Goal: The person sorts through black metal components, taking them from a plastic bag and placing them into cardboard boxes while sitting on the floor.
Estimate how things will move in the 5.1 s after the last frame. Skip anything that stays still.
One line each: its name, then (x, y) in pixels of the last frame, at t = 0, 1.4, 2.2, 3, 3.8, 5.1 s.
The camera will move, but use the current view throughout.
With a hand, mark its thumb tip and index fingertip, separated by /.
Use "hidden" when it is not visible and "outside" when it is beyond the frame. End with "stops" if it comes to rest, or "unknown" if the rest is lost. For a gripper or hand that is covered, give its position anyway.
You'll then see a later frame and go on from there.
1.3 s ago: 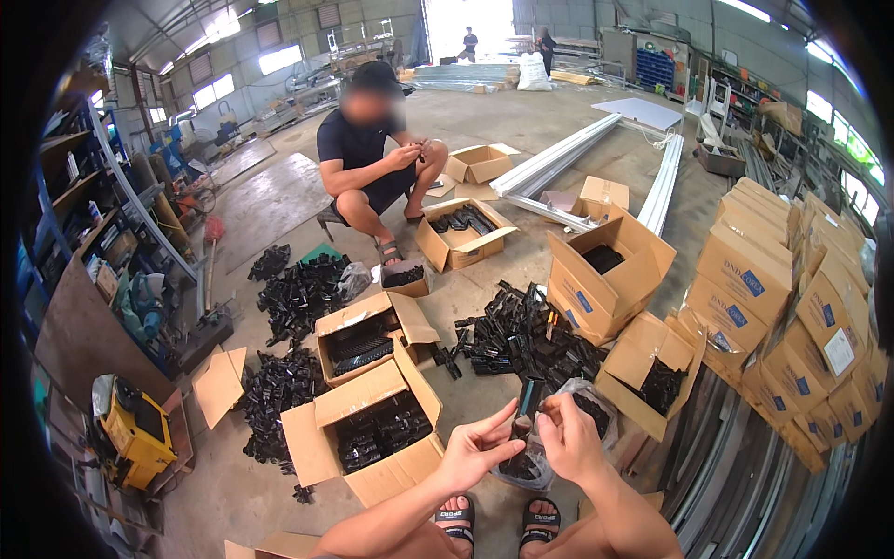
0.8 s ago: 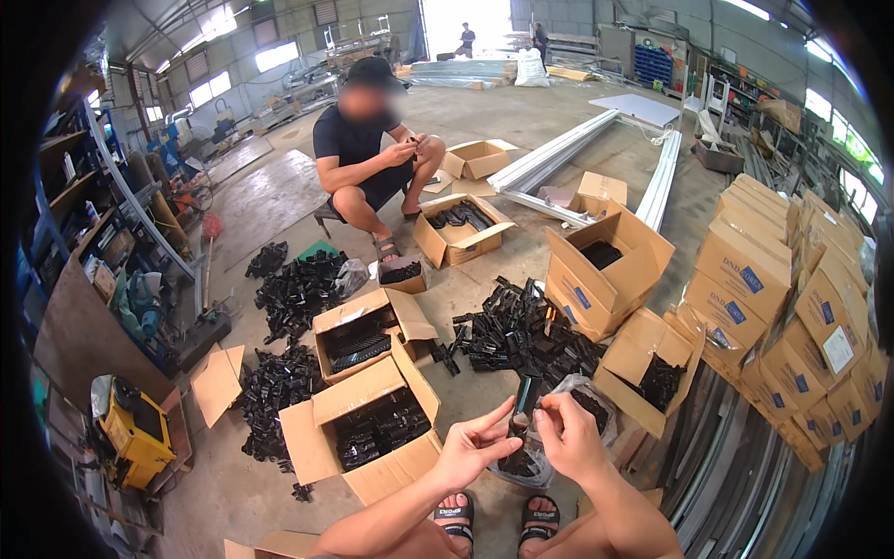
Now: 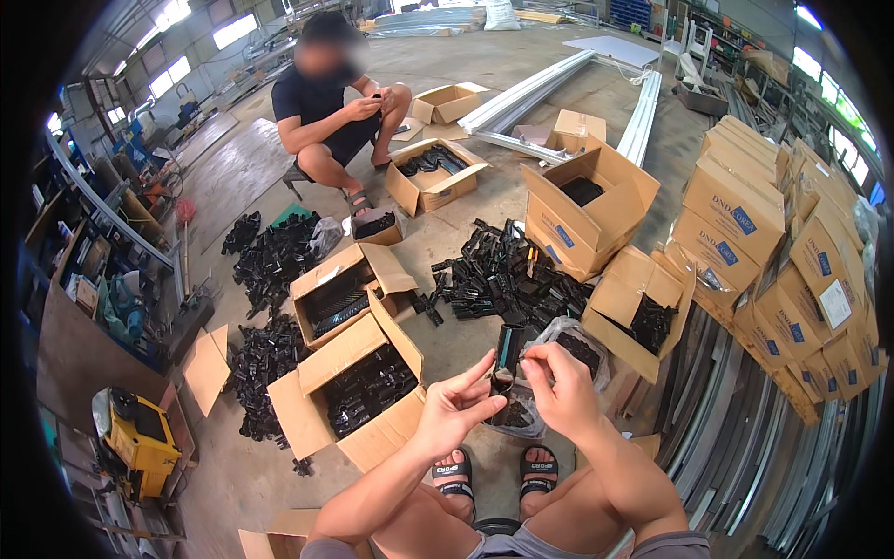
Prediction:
black metal pipe joint: (504, 369) (452, 356) (489, 391) (490, 399) (483, 387) (492, 377)
left hand: (502, 405)/(493, 350) (457, 371)/(461, 348) (489, 420)/(486, 388) (489, 423)/(490, 387) (479, 415)/(480, 374) (471, 397)/(484, 356)
right hand: (529, 361)/(531, 356) (476, 425)/(459, 409) (502, 390)/(499, 368) (502, 382)/(502, 361) (548, 341)/(537, 326) (513, 367)/(512, 360)

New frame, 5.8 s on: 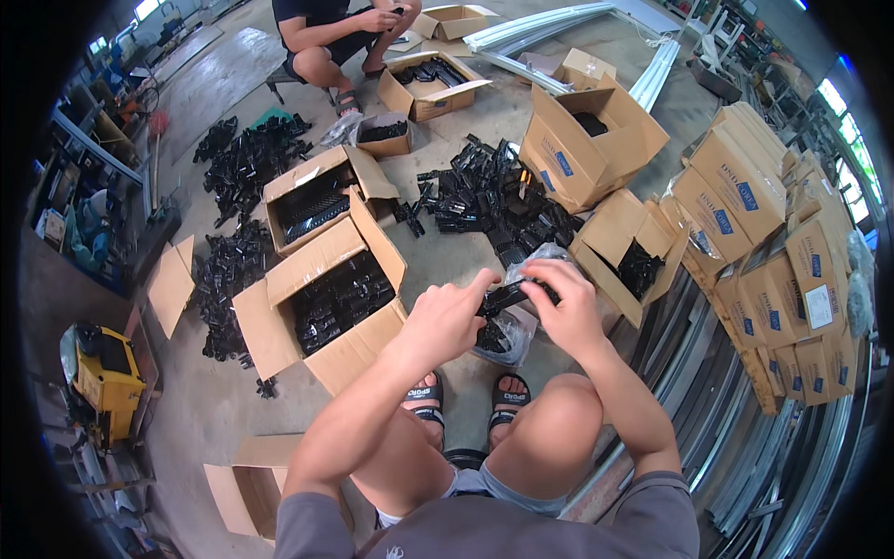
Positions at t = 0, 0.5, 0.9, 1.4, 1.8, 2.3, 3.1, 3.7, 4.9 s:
black metal pipe joint: (504, 295) (504, 280) (509, 284) (480, 271) (451, 278) (467, 268) (522, 256) stops
left hand: (480, 321)/(493, 278) (494, 310)/(497, 266) (503, 319)/(505, 273) (478, 287)/(475, 252) (446, 289)/(443, 256) (463, 281)/(459, 248) (522, 275)/(512, 229) (521, 276)/(510, 224) (519, 286)/(511, 230)
right hand: (529, 287)/(529, 267) (533, 269)/(525, 254) (540, 269)/(533, 255) (517, 292)/(516, 292) (480, 341)/(480, 338) (492, 331)/(490, 327) (544, 245)/(548, 240) (544, 246)/(549, 233) (545, 255)/(551, 241)

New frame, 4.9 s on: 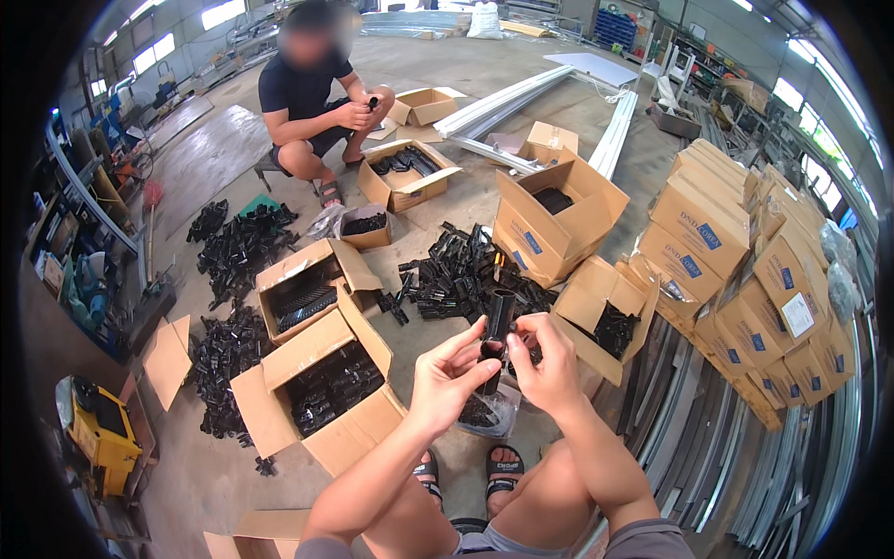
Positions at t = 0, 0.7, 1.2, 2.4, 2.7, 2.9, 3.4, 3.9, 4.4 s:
black metal pipe joint: (494, 344) (485, 339) (486, 355) (493, 366) (359, 365) (314, 408) (325, 410) hidden hidden
left hand: (494, 366)/(483, 318) (490, 370)/(477, 322) (463, 370)/(483, 324) (490, 384)/(489, 342) (356, 387)/(358, 352) (302, 418)/(302, 398) (316, 420)/(308, 397) (300, 406)/(306, 389) (298, 407)/(299, 388)
right hand: (514, 337)/(519, 324) (509, 327)/(510, 334) (517, 361)/(526, 354) (514, 338)/(517, 320) (523, 343)/(519, 327) (517, 351)/(511, 338) (508, 356)/(502, 343) (521, 353)/(515, 342) (524, 348)/(518, 338)

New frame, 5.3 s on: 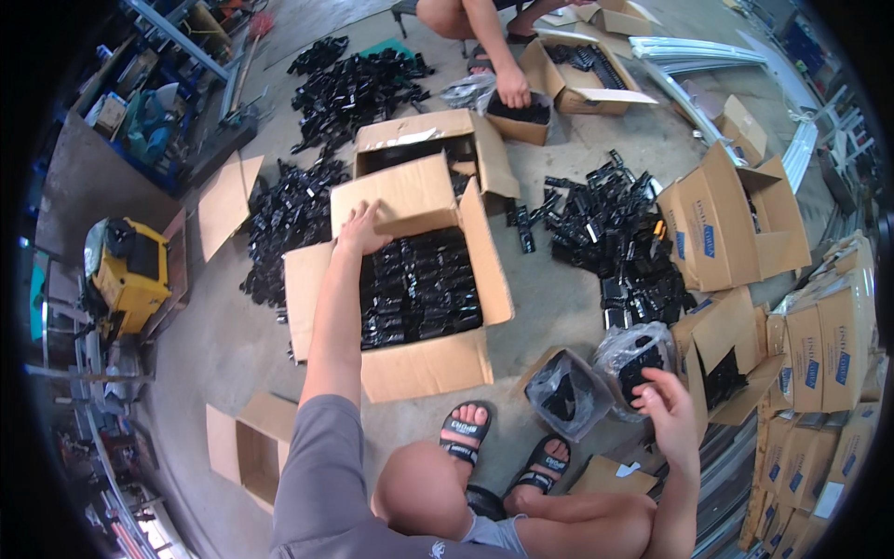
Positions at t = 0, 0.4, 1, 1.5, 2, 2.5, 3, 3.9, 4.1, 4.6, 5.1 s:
black metal pipe joint: hidden hidden hidden (605, 285) (602, 292) (602, 377) (627, 412) (614, 409) (620, 415) (630, 415) (627, 423)
left hand: (386, 241)/(377, 198) (378, 231)/(374, 200) (552, 482)/(596, 445) (541, 500)/(564, 452) (559, 490)/(566, 452) (583, 387)/(583, 339) (638, 407)/(643, 407) (609, 442)/(613, 400) (614, 443)/(618, 397) (616, 442)/(629, 401) (601, 459)/(625, 405)
right hand: (647, 391)/(645, 373) (647, 392)/(644, 374) (609, 318)/(609, 321) (597, 299)/(600, 298) (595, 305)/(603, 304) (598, 406)/(616, 404) (643, 395)/(637, 402) (642, 411)/(648, 380) (647, 419)/(654, 378) (649, 415)/(655, 386) (650, 421)/(657, 390)

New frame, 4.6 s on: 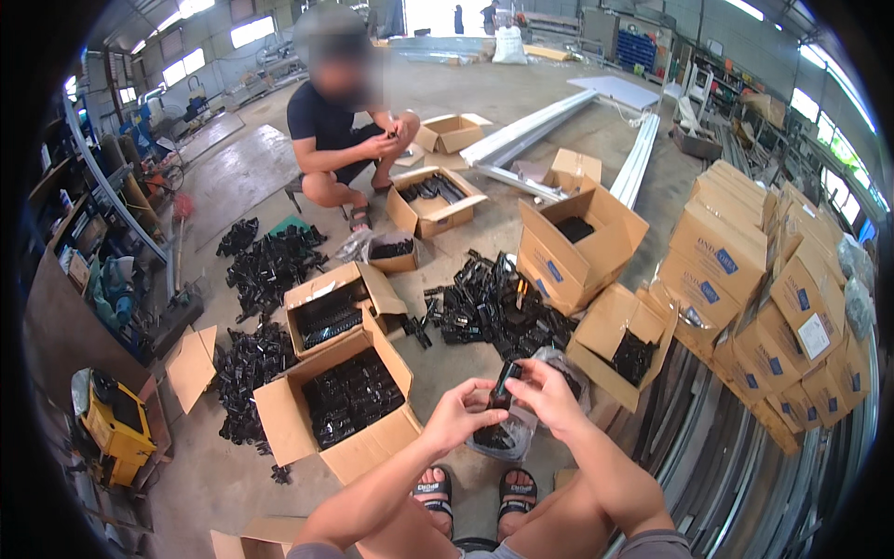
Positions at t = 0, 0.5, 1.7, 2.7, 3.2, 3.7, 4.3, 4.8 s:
black metal pipe joint: (501, 393) (499, 397) (455, 395) (478, 398) (494, 400) (490, 399) (450, 377) (452, 380)
left hand: (503, 415)/(500, 387) (498, 430)/(495, 389) (446, 421)/(453, 379) (461, 415)/(477, 375) (465, 417)/(487, 376) (470, 415)/(488, 375) (447, 405)/(445, 355) (450, 405)/(448, 359)
right hand: (508, 383)/(510, 368) (507, 384)/(509, 368) (551, 400)/(552, 395) (566, 389)/(560, 380) (499, 393)/(499, 384) (505, 394)/(504, 389) (503, 424)/(505, 423) (466, 358)/(465, 347)

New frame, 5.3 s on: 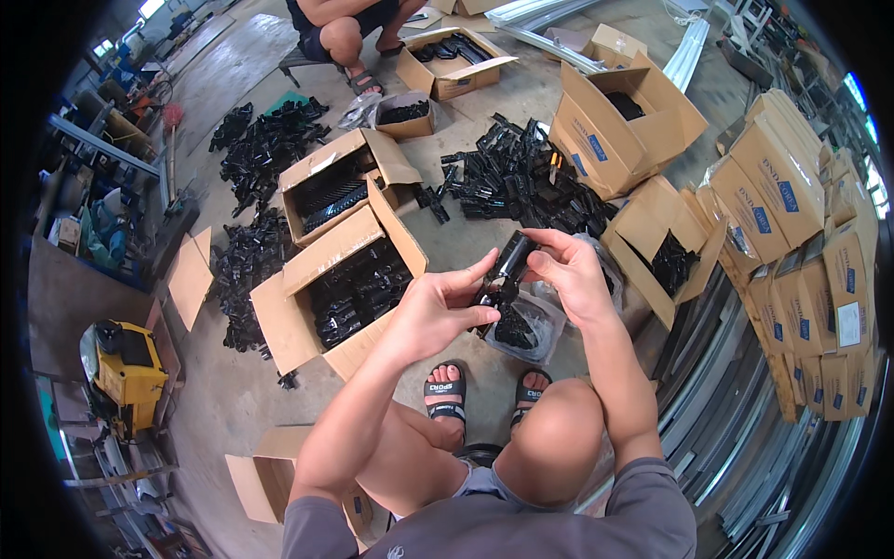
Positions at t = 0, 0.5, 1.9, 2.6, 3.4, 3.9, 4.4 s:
black metal pipe joint: (501, 281) (505, 286) (498, 272) (470, 269) (505, 266) (521, 273) (526, 273)
left hand: (494, 316)/(497, 249) (499, 325)/(498, 257) (499, 298)/(487, 246) (470, 293)/(455, 248) (508, 304)/(497, 231) (516, 327)/(503, 237) (523, 324)/(512, 239)
right hand: (528, 253)/(519, 234) (532, 255)/(524, 236) (547, 231)/(535, 228) (505, 332)/(506, 329) (544, 250)/(545, 235) (550, 268)/(551, 250) (559, 266)/(563, 254)

